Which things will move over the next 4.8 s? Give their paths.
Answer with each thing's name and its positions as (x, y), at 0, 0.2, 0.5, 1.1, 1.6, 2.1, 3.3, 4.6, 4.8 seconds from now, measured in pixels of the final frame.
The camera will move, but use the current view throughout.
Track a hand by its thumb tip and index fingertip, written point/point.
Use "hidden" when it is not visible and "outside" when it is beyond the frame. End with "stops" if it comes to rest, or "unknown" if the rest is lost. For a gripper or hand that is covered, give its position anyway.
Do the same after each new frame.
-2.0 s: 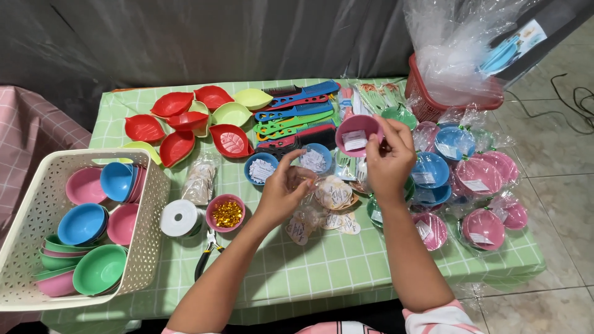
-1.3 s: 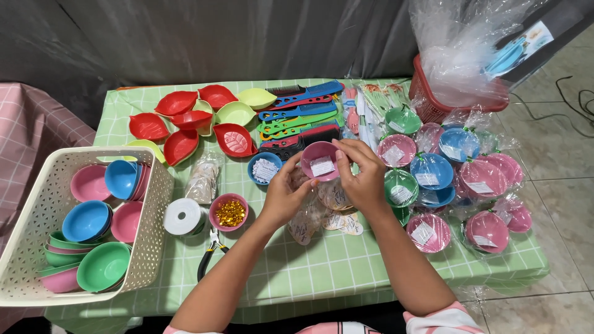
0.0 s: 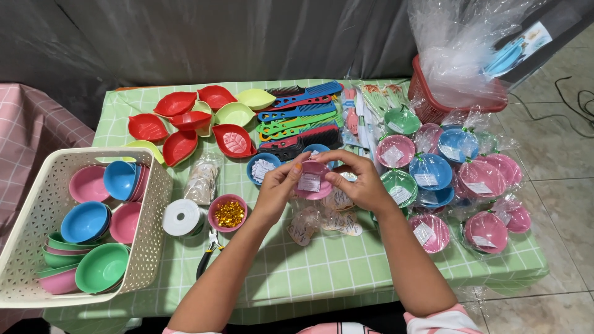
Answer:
small pink bowl with paper label: (312, 180) (310, 180) (305, 199) (304, 208) (299, 219) (310, 203) (310, 193) (306, 189) (304, 187)
clear plastic bag: (311, 198) (310, 198) (306, 201) (304, 199) (301, 208) (311, 190) (306, 184) (307, 180) (305, 179)
left hand: (302, 164)/(311, 152) (298, 163)/(307, 150) (298, 163)/(308, 151) (299, 162)/(309, 151) (301, 166)/(312, 152) (317, 180)/(319, 162) (300, 168)/(286, 149) (301, 166)/(302, 164) (299, 165)/(299, 161)
right hand: (323, 172)/(316, 159) (320, 170)/(314, 161) (313, 176)/(309, 176) (314, 174)/(309, 181) (303, 194)/(304, 189) (324, 172)/(329, 161) (313, 187)/(307, 162) (311, 162)/(306, 179) (316, 165)/(303, 164)

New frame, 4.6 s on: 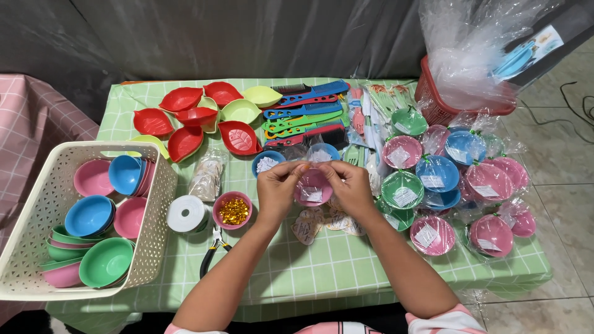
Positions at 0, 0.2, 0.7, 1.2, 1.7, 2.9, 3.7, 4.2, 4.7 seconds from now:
left hand: (308, 165)/(308, 162) (306, 163)/(306, 159) (314, 169)/(309, 157) (317, 170)/(319, 164) (312, 168)/(310, 161) (314, 169)/(313, 168) (303, 161)/(298, 152) (311, 172)/(312, 167) (312, 173)/(315, 166)
right hand: (318, 161)/(313, 177) (323, 163)/(310, 162) (325, 165)/(310, 166) (323, 168)/(310, 167) (314, 177)/(308, 186) (318, 173)/(316, 179) (316, 173)/(316, 186) (320, 170)/(315, 179) (311, 178)/(317, 173)

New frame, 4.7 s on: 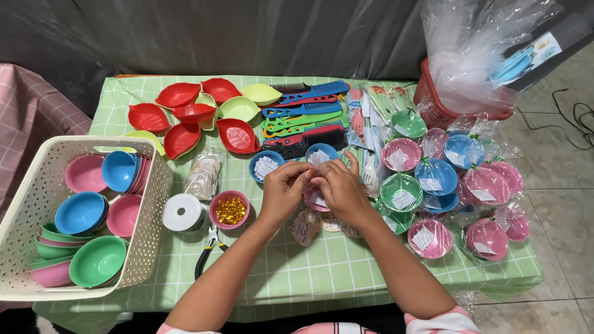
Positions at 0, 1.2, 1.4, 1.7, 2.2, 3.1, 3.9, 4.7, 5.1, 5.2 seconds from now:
small pink bowl with paper label: (318, 195) (324, 202) (319, 204) (335, 193) (346, 182) (345, 181) (344, 181) (342, 182) (327, 193) (325, 197)
clear plastic bag: (316, 186) (322, 196) (319, 194) (336, 184) (347, 174) (346, 173) (345, 173) (343, 174) (325, 185) (324, 187)
left hand: (312, 173)/(315, 166) (317, 175)/(315, 179) (316, 180)/(312, 175) (285, 159)/(286, 154) (301, 187)/(300, 186) (287, 183)/(294, 173) (287, 186)/(302, 172) (294, 184)/(298, 180) (308, 175)/(314, 169) (310, 176)/(316, 170)
right hand: (311, 179)/(317, 173) (318, 184)/(310, 188) (313, 185)/(310, 185) (331, 169)/(324, 171) (351, 154)/(344, 153) (350, 154)/(343, 153) (348, 153)/(340, 153) (345, 155)/(339, 153) (325, 167)/(319, 166) (319, 171)/(314, 171)

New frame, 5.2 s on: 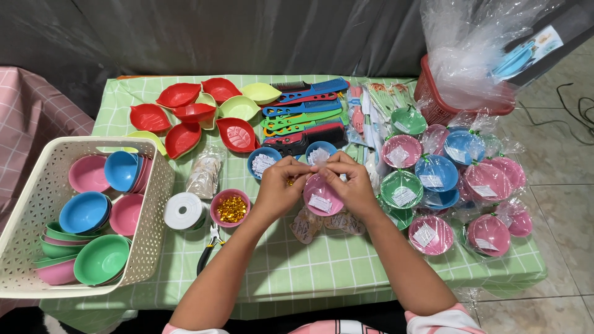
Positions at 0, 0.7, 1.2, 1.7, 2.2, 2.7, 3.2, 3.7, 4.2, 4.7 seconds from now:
small pink bowl with paper label: (324, 194) (330, 197) (329, 198) (321, 195) (313, 196) (301, 201) (305, 185) (307, 181) (320, 189) (323, 191)
clear plastic bag: (323, 185) (327, 189) (328, 188) (320, 183) (315, 185) (304, 194) (308, 182) (313, 177) (322, 183) (323, 184)
metallic twist tie: (315, 170) (320, 175) (318, 173) (318, 168) (320, 177) (315, 179) (321, 172) (329, 175) (329, 169) (328, 168)
left hand: (309, 174)/(315, 167) (322, 180)/(321, 173) (321, 170)/(322, 172) (315, 169)/(313, 169) (317, 172)/(316, 175) (318, 181)/(316, 177) (311, 172)/(311, 172) (324, 186)/(328, 197) (325, 180)/(324, 164) (325, 178)/(326, 170)
right hand: (318, 168)/(313, 169) (317, 177)/(319, 153) (319, 178)/(332, 136) (324, 171)/(322, 156) (323, 188)/(322, 169) (311, 193)/(316, 182) (315, 177)/(322, 171) (326, 173)/(336, 167) (329, 167)/(335, 169) (330, 165)/(330, 163)

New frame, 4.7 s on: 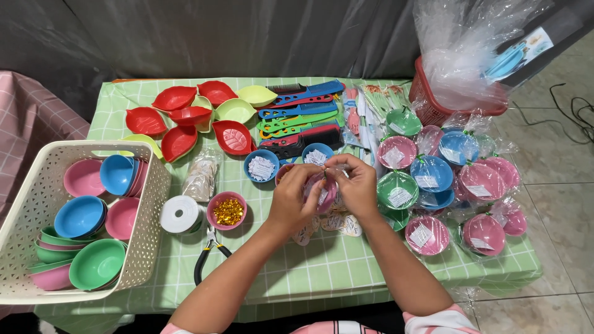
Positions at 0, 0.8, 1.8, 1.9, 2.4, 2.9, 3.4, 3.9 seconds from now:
small pink bowl with paper label: (319, 192) (313, 194) (310, 195) stops
metallic twist tie: (324, 170) (323, 171) (318, 170) (317, 171) (311, 172) (312, 172) hidden hidden
left hand: (321, 179)/(322, 172) (316, 180)/(324, 175) (313, 178)/(313, 173) (311, 178)/(312, 173) (306, 177)/(308, 171) (310, 177)/(314, 169) (308, 179)/(314, 168) (305, 169)/(305, 164)
right hand: (326, 167)/(326, 164) (323, 168)/(323, 160) (326, 169)/(336, 153) (324, 168)/(335, 157) (313, 173)/(315, 170) (315, 171)/(313, 173) (321, 173)/(308, 176) (310, 177)/(314, 176)

